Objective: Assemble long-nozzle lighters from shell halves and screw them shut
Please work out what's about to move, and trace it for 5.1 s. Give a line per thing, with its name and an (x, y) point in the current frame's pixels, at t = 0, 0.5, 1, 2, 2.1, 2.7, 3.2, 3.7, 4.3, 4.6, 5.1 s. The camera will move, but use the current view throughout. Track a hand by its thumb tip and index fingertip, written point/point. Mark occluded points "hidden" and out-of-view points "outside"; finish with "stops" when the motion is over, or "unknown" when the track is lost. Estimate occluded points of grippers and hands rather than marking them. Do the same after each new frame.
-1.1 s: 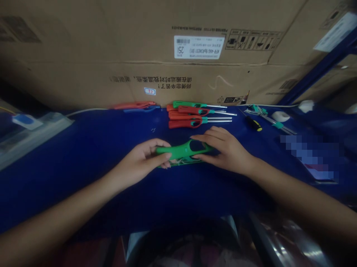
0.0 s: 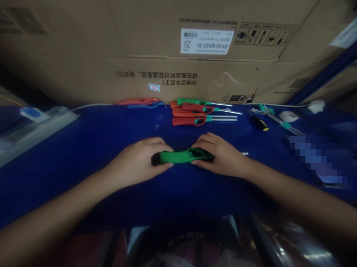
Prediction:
green lighter shell half: (182, 156) (182, 156) (182, 156) (183, 154) (183, 154) (183, 154) (184, 159) (185, 154) (182, 147) (185, 157) (183, 165)
green lighter body with metal nozzle: (185, 160) (185, 160) (185, 159) (186, 158) (186, 158) (187, 157) (187, 161) (189, 156) (187, 150) (190, 158) (188, 167)
left hand: (171, 163)/(175, 155) (171, 162)/(176, 155) (173, 163)/(177, 155) (178, 163)/(177, 154) (178, 162)/(177, 155) (177, 160)/(176, 154) (181, 164)/(181, 158) (179, 159)/(180, 154) (173, 154)/(176, 150) (179, 170)/(184, 150) (185, 172)/(184, 161)
right hand: (193, 163)/(191, 152) (194, 163)/(191, 152) (194, 163)/(189, 151) (193, 158)/(192, 151) (193, 159)/(192, 152) (196, 158)/(199, 156) (191, 162)/(192, 159) (195, 156)/(198, 152) (203, 148)/(202, 146) (206, 145)/(209, 152) (195, 170)/(188, 160)

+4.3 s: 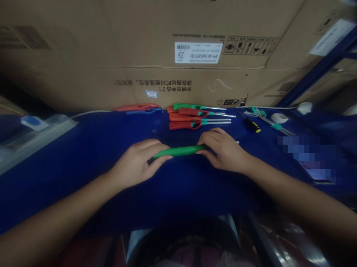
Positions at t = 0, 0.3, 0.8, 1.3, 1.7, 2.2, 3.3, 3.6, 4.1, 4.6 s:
green lighter shell half: (178, 151) (181, 160) (180, 168) (178, 159) (175, 157) (166, 143) (171, 156) (171, 160) (174, 165) (172, 160)
green lighter body with metal nozzle: (183, 153) (186, 160) (184, 169) (183, 159) (181, 159) (173, 142) (178, 156) (178, 160) (180, 165) (179, 160)
left hand: (170, 158)/(172, 153) (176, 173)/(181, 153) (182, 174)/(180, 164) (176, 167)/(178, 158) (173, 163)/(177, 155) (164, 148)/(162, 145) (171, 161)/(169, 161) (171, 165)/(170, 161) (172, 170)/(171, 165) (173, 165)/(169, 167)
right hand: (198, 150)/(198, 149) (201, 148)/(205, 154) (191, 172)/(185, 162) (197, 160)/(194, 156) (195, 162)/(197, 158) (210, 138)/(205, 131) (198, 158)/(194, 154) (199, 161)/(198, 164) (199, 164)/(201, 170) (200, 160)/(196, 163)

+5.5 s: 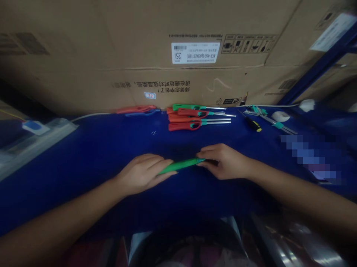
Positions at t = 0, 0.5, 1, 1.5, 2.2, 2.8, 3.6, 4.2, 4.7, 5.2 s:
green lighter shell half: (176, 166) (180, 159) (177, 160) (183, 156) (181, 156) (183, 158) (181, 160) (187, 166) stops
green lighter body with metal nozzle: (181, 166) (185, 160) (184, 161) (190, 158) (188, 156) (189, 159) (186, 161) (193, 167) stops
black and yellow screwdriver: (253, 124) (253, 124) (253, 124) (252, 114) (250, 104) (192, 110) (141, 131) (196, 132) (196, 136) (198, 137)
tiny metal screw: hidden hidden hidden hidden hidden hidden hidden (176, 156) (172, 160) (173, 162)
left hand: (172, 173)/(173, 164) (174, 166)/(177, 155) (171, 167)/(172, 158) (170, 164)/(172, 155) (172, 163)/(176, 156) (174, 165)/(178, 156) (174, 170)/(178, 161) (178, 175)/(183, 163) (174, 165)/(175, 164) (173, 167)/(175, 166)
right hand: (200, 164)/(198, 167) (204, 156)/(199, 155) (210, 134)/(214, 136) (234, 122)/(239, 120) (248, 108)/(248, 99) (188, 110)/(192, 109) (156, 127)/(161, 126) (209, 112)/(206, 123) (206, 113)/(205, 127) (207, 118)/(206, 129)

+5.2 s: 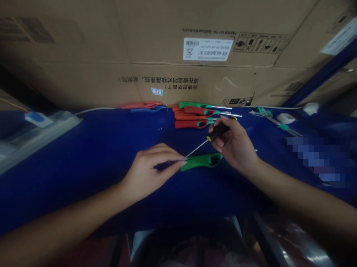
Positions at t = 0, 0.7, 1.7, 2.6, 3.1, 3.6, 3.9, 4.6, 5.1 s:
green lighter shell half: (196, 162) (196, 162) (196, 162) (192, 163) (193, 163) (193, 162) (194, 162) (192, 164) (207, 160)
green lighter body with metal nozzle: (202, 163) (202, 163) (202, 163) (198, 164) (198, 164) (198, 164) (198, 164) (196, 166) (212, 161)
black and yellow screwdriver: (215, 133) (218, 148) (212, 143) (211, 140) (209, 141) (209, 141) (210, 141) (200, 144) (212, 134)
tiny metal screw: (184, 159) (191, 177) (191, 176) hidden hidden hidden hidden hidden hidden
left hand: (184, 164)/(187, 163) (191, 180)/(193, 182) (191, 180)/(192, 181) (182, 169)/(188, 160) (182, 171)/(188, 161) (183, 171)/(189, 161) (183, 171)/(189, 161) (185, 171)/(190, 161) (202, 167)/(206, 159)
right hand: (221, 116)/(218, 126) (202, 167)/(199, 153) (199, 161)/(212, 125) (197, 153)/(218, 121) (197, 154)/(216, 124) (197, 154)/(215, 122) (198, 155)/(214, 123) (193, 158)/(194, 126) (201, 149)/(198, 119)

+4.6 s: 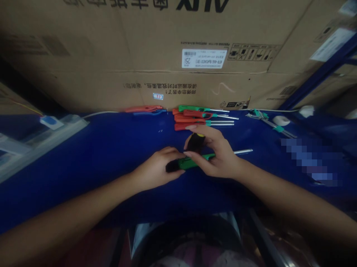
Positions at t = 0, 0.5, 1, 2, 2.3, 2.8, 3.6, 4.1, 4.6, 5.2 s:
green lighter shell half: (190, 163) (206, 161) (210, 158) (209, 157) (208, 157) stops
green lighter body with metal nozzle: (193, 165) (209, 161) (213, 158) (213, 157) (213, 158) stops
black and yellow screwdriver: (195, 144) (206, 135) (216, 133) (213, 133) (209, 129) (213, 135) (213, 134) (218, 135) (213, 133) (210, 138)
left hand: (183, 170)/(188, 161) (199, 166)/(203, 159) (199, 166)/(203, 157) (199, 166)/(203, 158) (200, 167)/(203, 158) (200, 166)/(203, 157) (200, 167)/(204, 157) (200, 167)/(206, 158) stops
right hand: (189, 156)/(188, 128) (196, 149)/(193, 121) (207, 139)/(203, 118) (215, 132)/(201, 120) (218, 123)/(202, 112) (207, 143)/(202, 126) (213, 135)/(206, 118) (211, 135)/(206, 120) (216, 133)/(204, 117) (205, 146)/(200, 127)

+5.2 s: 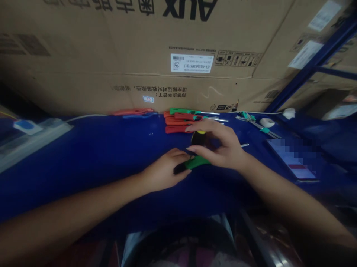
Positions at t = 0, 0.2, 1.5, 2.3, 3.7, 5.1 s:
green lighter shell half: (195, 162) (196, 161) (196, 162) (195, 162) (197, 161) (198, 155)
green lighter body with metal nozzle: (200, 162) (201, 161) (201, 162) (200, 162) (203, 161) (205, 155)
black and yellow screwdriver: (197, 141) (195, 139) (198, 142) (195, 145) (204, 137) (241, 121)
left hand: (191, 170)/(197, 162) (191, 170)/(197, 161) (191, 171)/(197, 161) (192, 171)/(194, 165) (191, 170)/(196, 162) (190, 162)/(190, 159)
right hand: (192, 149)/(186, 130) (196, 140)/(185, 120) (199, 143)/(185, 127) (192, 152)/(185, 143) (196, 145)/(191, 130) (239, 124)/(237, 118)

